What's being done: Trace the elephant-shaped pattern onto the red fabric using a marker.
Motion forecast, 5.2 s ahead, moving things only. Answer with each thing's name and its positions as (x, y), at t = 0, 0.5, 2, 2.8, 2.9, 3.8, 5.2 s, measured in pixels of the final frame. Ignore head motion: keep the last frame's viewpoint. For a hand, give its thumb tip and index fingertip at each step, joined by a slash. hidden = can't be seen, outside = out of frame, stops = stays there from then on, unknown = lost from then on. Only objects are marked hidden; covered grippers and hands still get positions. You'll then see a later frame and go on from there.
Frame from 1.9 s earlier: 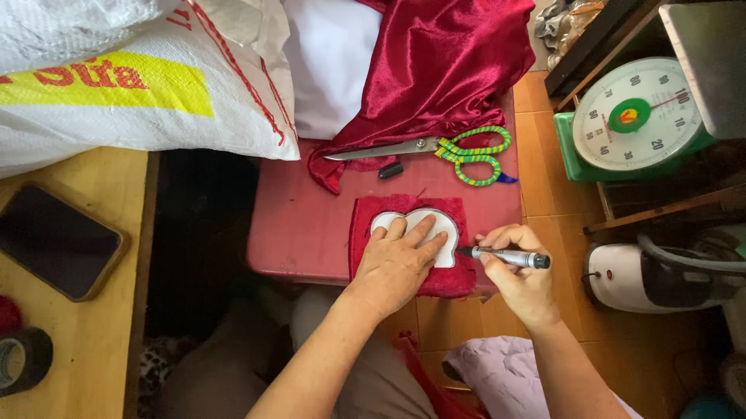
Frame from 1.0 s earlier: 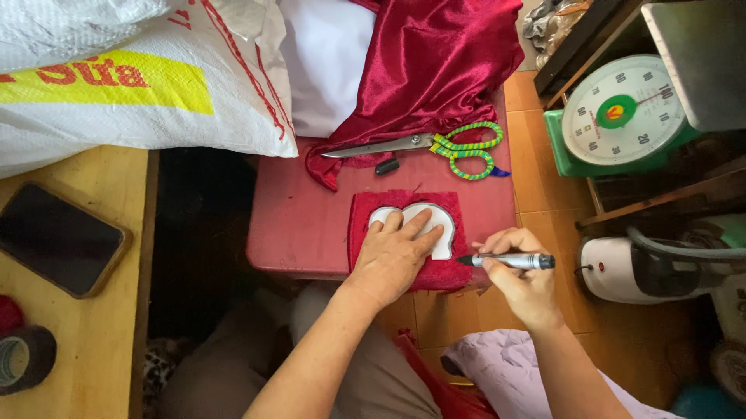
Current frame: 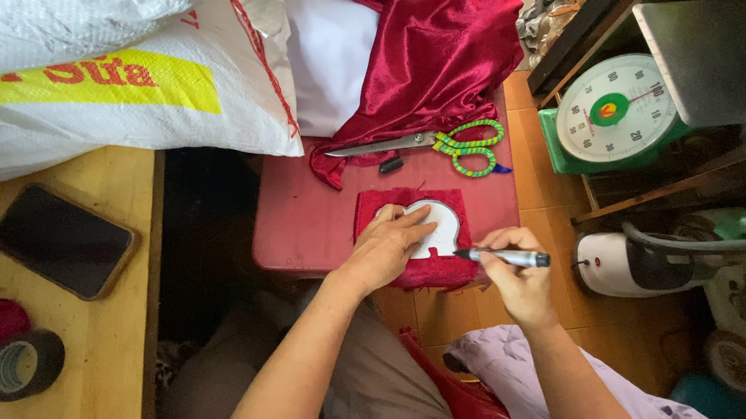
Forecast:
black and silver permanent marker: (504, 256) (476, 258) (443, 249) (439, 246) (438, 246) (436, 257) (421, 248)
left hand: (415, 242)/(439, 230) (413, 241)/(437, 230) (391, 243)/(420, 197) (388, 241)/(417, 197) (388, 243)/(417, 197) (390, 245)/(419, 200) (379, 226)/(411, 182)
right hand: (480, 255)/(494, 251) (454, 257)/(465, 252) (423, 248)/(434, 242) (422, 246)/(432, 240) (420, 246)/(432, 240) (413, 258)/(424, 253) (402, 247)/(411, 243)

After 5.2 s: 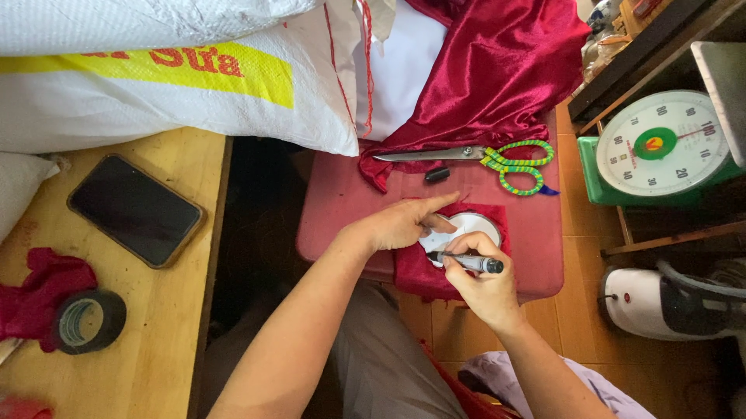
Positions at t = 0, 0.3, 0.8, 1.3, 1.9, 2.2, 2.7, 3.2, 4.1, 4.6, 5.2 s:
black and silver permanent marker: (465, 261) (471, 263) (481, 208) (450, 203) (567, 214) (583, 258) (559, 221) (524, 208) (531, 208) (550, 219) (555, 234)
left hand: (422, 234)/(459, 195) (423, 232)/(462, 199) (457, 266)/(465, 250) (464, 270)/(469, 249) (441, 256)/(460, 244) (452, 247)/(466, 220) (457, 247)/(483, 228) (462, 249)/(485, 223) (465, 252)/(486, 219) (465, 253)/(484, 220) (485, 254)/(489, 218)
right hand: (446, 258)/(456, 254) (453, 263)/(462, 258) (459, 212)/(463, 198) (432, 212)/(436, 199) (540, 211)/(556, 200) (565, 252)/(578, 244) (535, 225)/(550, 213) (507, 214)/(512, 200) (511, 213)/(519, 202) (529, 222)/(537, 215) (531, 236)/(540, 231)

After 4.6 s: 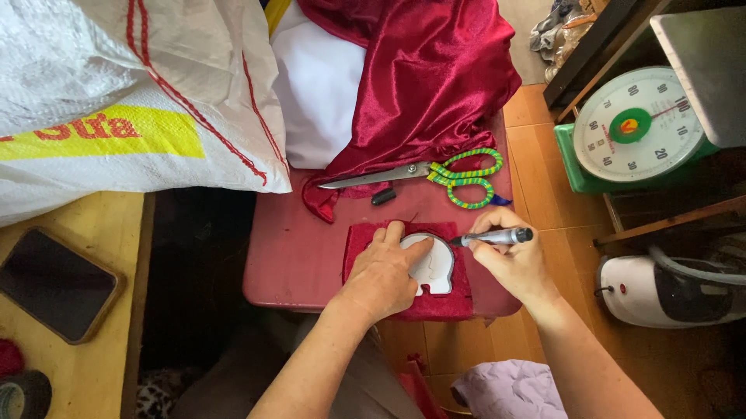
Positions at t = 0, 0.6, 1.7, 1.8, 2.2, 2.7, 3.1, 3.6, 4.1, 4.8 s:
black and silver permanent marker: (491, 237) (497, 253) (521, 277) (524, 275) (519, 277) (515, 278) (508, 275) (518, 276) (505, 272) (500, 265)
white elephant-shaped paper pattern: (414, 263) (414, 263) (412, 268) (412, 274) (409, 253) (392, 276) (339, 293) (332, 270) stops
left hand: (409, 281)/(428, 243) (429, 280)/(432, 241) (418, 270)/(410, 250) (409, 272)/(409, 257) (391, 259)/(386, 228) (373, 262)/(365, 263) (339, 269)/(341, 261) (330, 246)/(340, 236) (426, 359)/(429, 338) (444, 343)/(435, 309)
right hand: (470, 242)/(477, 234) (474, 257)/(481, 251) (513, 276)/(517, 268) (517, 272)/(525, 268) (509, 273)/(511, 268) (502, 272)/(505, 269) (498, 272)/(502, 267) (503, 273)/(515, 268) (488, 271)/(502, 261) (485, 265)/(498, 258)

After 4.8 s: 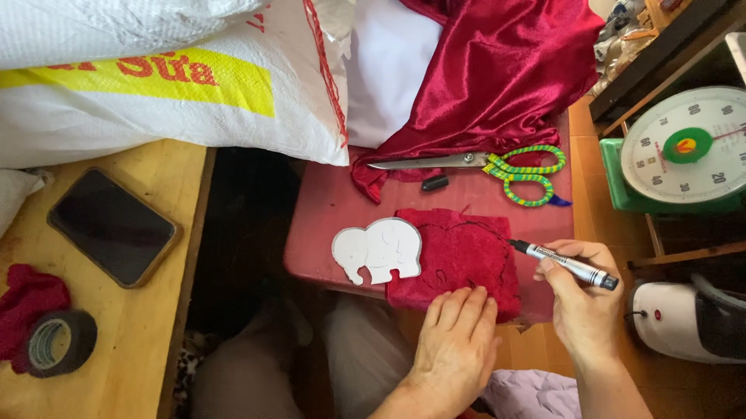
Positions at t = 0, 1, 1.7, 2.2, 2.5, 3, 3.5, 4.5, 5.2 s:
black and silver permanent marker: (564, 264) (512, 238) (502, 241) (512, 242) (517, 242) (517, 248) (513, 249) (511, 254) (544, 248)
left hand: (499, 336)/(493, 300) (471, 310)/(464, 279) (465, 314)/(470, 314) (464, 295)/(465, 269) (455, 209)/(448, 205) (464, 233)/(461, 195) (462, 230)/(459, 195) (469, 233)/(460, 196) (445, 202)/(452, 209)
right hand: (546, 262)/(562, 256) (493, 240)/(505, 232) (486, 241)/(497, 234) (493, 242)/(507, 235) (499, 241)/(512, 237) (501, 247)/(513, 242) (498, 249)/(511, 243) (495, 255)/(506, 248) (531, 249)/(546, 239)

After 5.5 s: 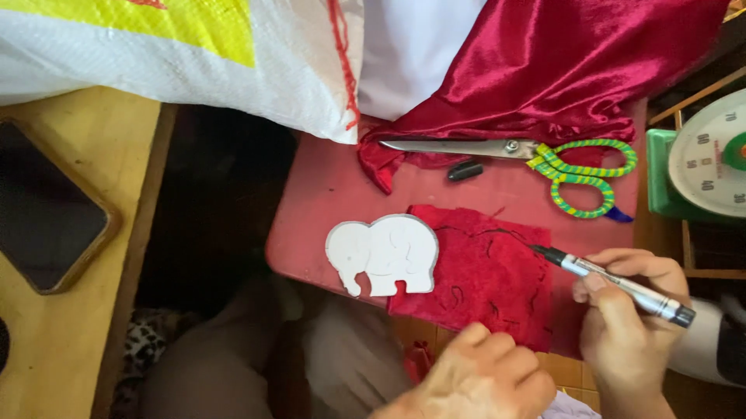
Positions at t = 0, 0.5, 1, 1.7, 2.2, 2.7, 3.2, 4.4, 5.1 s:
black and silver permanent marker: (612, 283) (618, 293) (625, 301) (618, 317) (598, 316) (598, 315) (595, 317) (590, 293) (625, 298)
left hand: (537, 385)/(526, 388) (550, 347)/(551, 337) (544, 358)/(546, 355) (546, 367)/(550, 348) (527, 384)/(539, 356) (530, 378)/(538, 352) (526, 379)/(536, 358) (396, 248)/(392, 228) (412, 226)/(406, 206)
right hand: (594, 280)/(616, 276) (596, 290)/(629, 279) (592, 298)/(622, 289) (583, 305)/(610, 304) (565, 309)/(588, 304) (563, 309)/(587, 303) (561, 310)/(583, 305) (566, 294)/(588, 281) (591, 290)/(629, 282)

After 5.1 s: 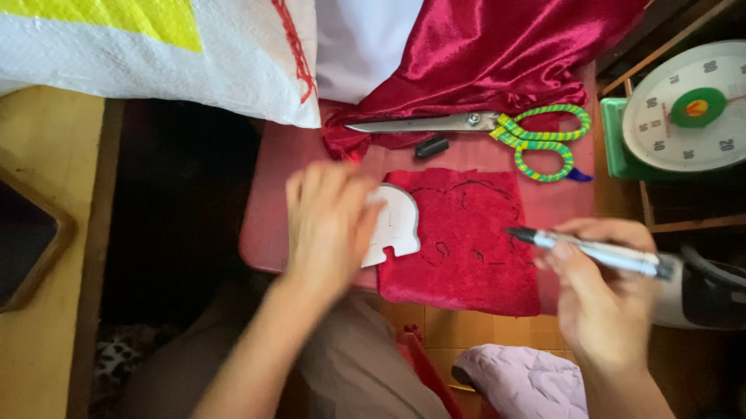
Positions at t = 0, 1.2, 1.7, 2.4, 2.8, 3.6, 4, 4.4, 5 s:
black and silver permanent marker: (587, 250) (590, 272) (559, 272) (530, 279) (536, 282) (518, 278) (518, 279) (518, 280) (528, 275)
left hand: (382, 205)/(374, 186) (454, 330)/(464, 302) (457, 323)/(463, 298) (466, 324)/(457, 286) (468, 323)/(457, 285) (465, 323)/(457, 286) (455, 320)/(456, 287) (456, 318)/(456, 286) (460, 321)/(448, 285)
right hand: (557, 247)/(590, 235) (567, 267)/(598, 258) (534, 273)/(564, 262) (506, 279)/(532, 271) (513, 278)/(537, 274) (497, 282)/(518, 273) (497, 283)/(518, 272) (498, 284)/(518, 273) (506, 277)/(527, 269)

